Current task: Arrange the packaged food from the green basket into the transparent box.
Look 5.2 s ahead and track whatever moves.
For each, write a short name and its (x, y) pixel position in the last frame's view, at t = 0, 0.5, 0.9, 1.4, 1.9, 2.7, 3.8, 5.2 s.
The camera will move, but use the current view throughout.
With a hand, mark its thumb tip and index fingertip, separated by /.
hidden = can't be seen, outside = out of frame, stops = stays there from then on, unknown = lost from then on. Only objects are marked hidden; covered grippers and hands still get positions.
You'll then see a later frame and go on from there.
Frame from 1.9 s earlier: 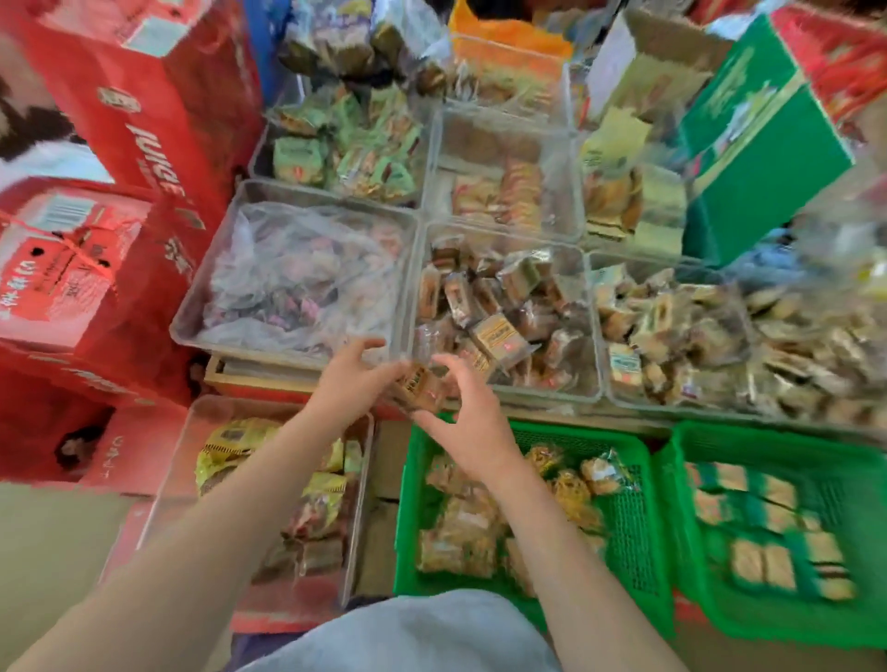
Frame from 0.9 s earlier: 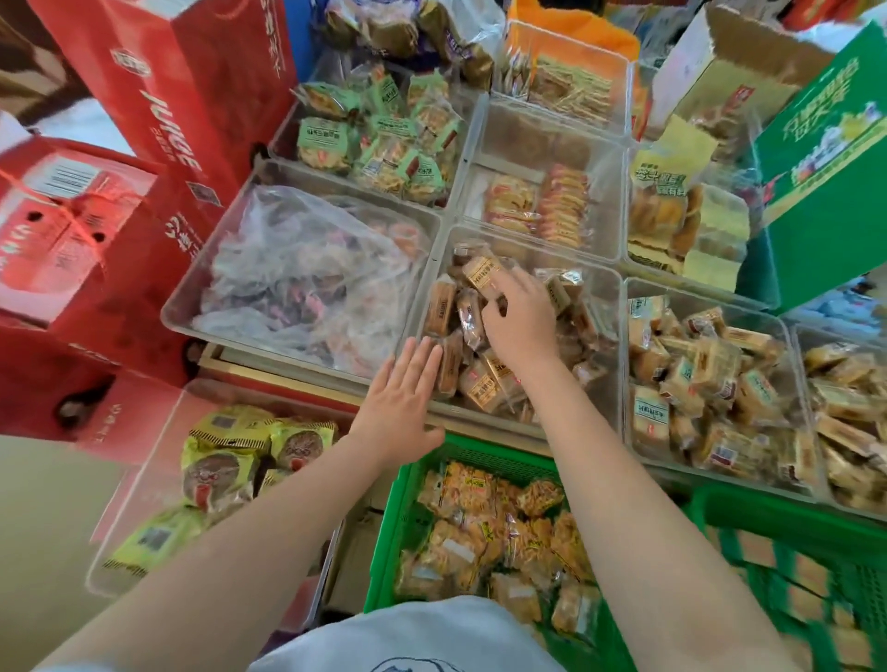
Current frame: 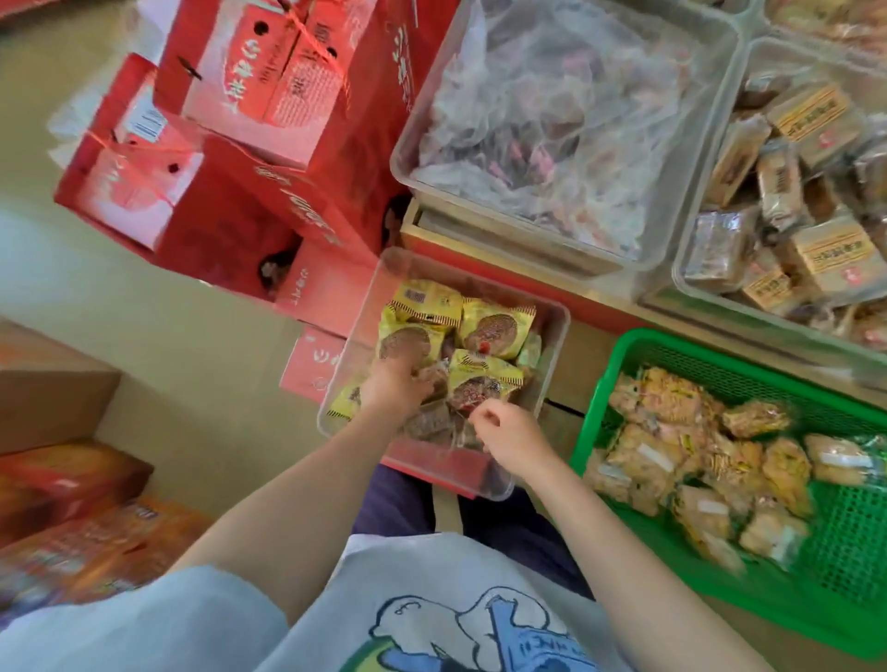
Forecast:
brown wrapped cake packet: (431, 378) (495, 358) (806, 238) (856, 174) stops
brown wrapped cake packet: hidden hidden hidden hidden hidden (541, 364) (882, 287) (882, 287)
brown wrapped cake packet: (479, 436) (479, 436) (479, 436) (479, 436) (479, 436) (479, 436) (479, 436) (450, 442)
left hand: (427, 377)/(416, 359) (481, 333)/(479, 351) (636, 289)/(632, 219) (596, 307)/(640, 222) (448, 410)/(439, 403) (539, 343)/(544, 364) (695, 340)/(700, 245) (408, 425)/(396, 401)
right hand: (475, 411)/(469, 422) (529, 351)/(520, 356) (843, 265)/(860, 267) (884, 253)/(886, 224) (517, 424)/(516, 424) (548, 384)/(559, 353) outside (436, 453)/(461, 434)

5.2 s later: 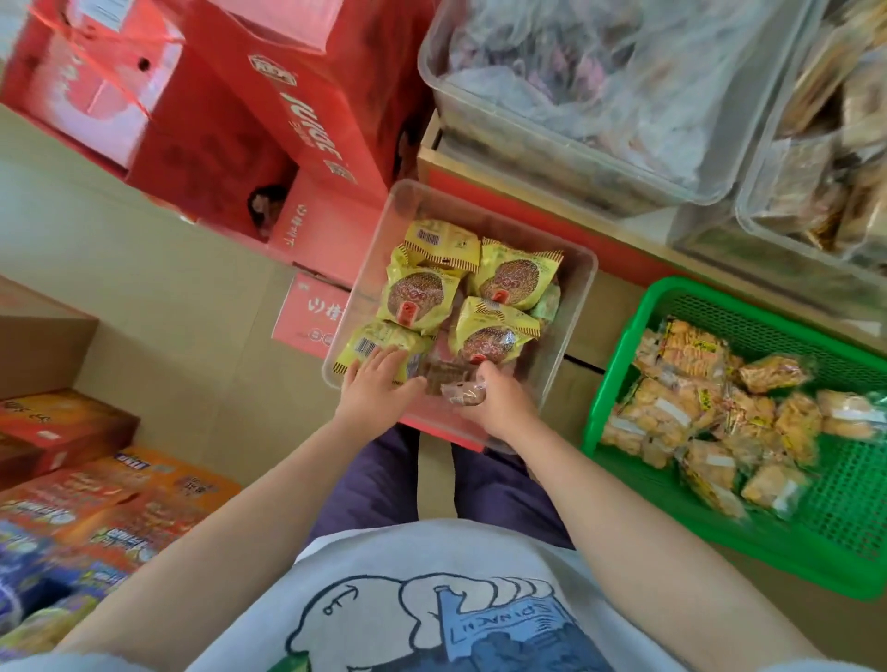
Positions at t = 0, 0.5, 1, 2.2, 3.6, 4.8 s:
brown wrapped cake packet: (464, 394) (820, 316) outside hidden hidden hidden
brown wrapped cake packet: (445, 374) (445, 374) (445, 374) (445, 374) outside outside
left hand: (423, 376)/(407, 351) (856, 285)/(844, 249) (805, 285)/(827, 178) (405, 388)/(392, 350) (802, 222)/(783, 135) (446, 324)/(452, 327)
right hand: (450, 405)/(476, 386) (862, 306)/(756, 302) outside (464, 391)/(467, 385) outside (565, 300)/(575, 272)

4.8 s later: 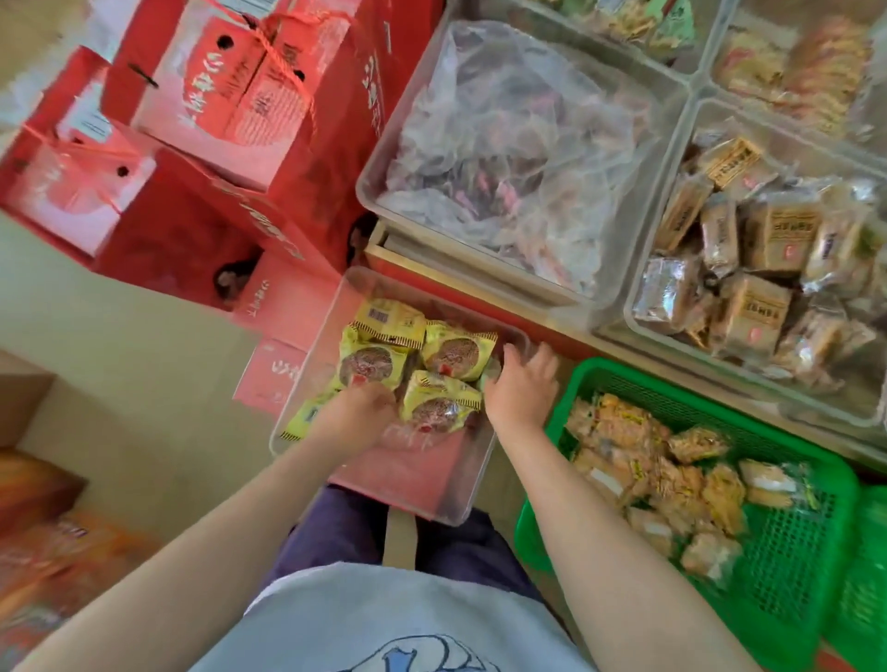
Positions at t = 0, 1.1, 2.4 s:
light green snack packet: (491, 371) (580, 287) outside
left hand: (386, 401)/(393, 402) (591, 270)/(581, 271) (532, 185)/(504, 143)
right hand: (498, 377)/(509, 350) (628, 303)/(600, 298) (568, 19)/outside

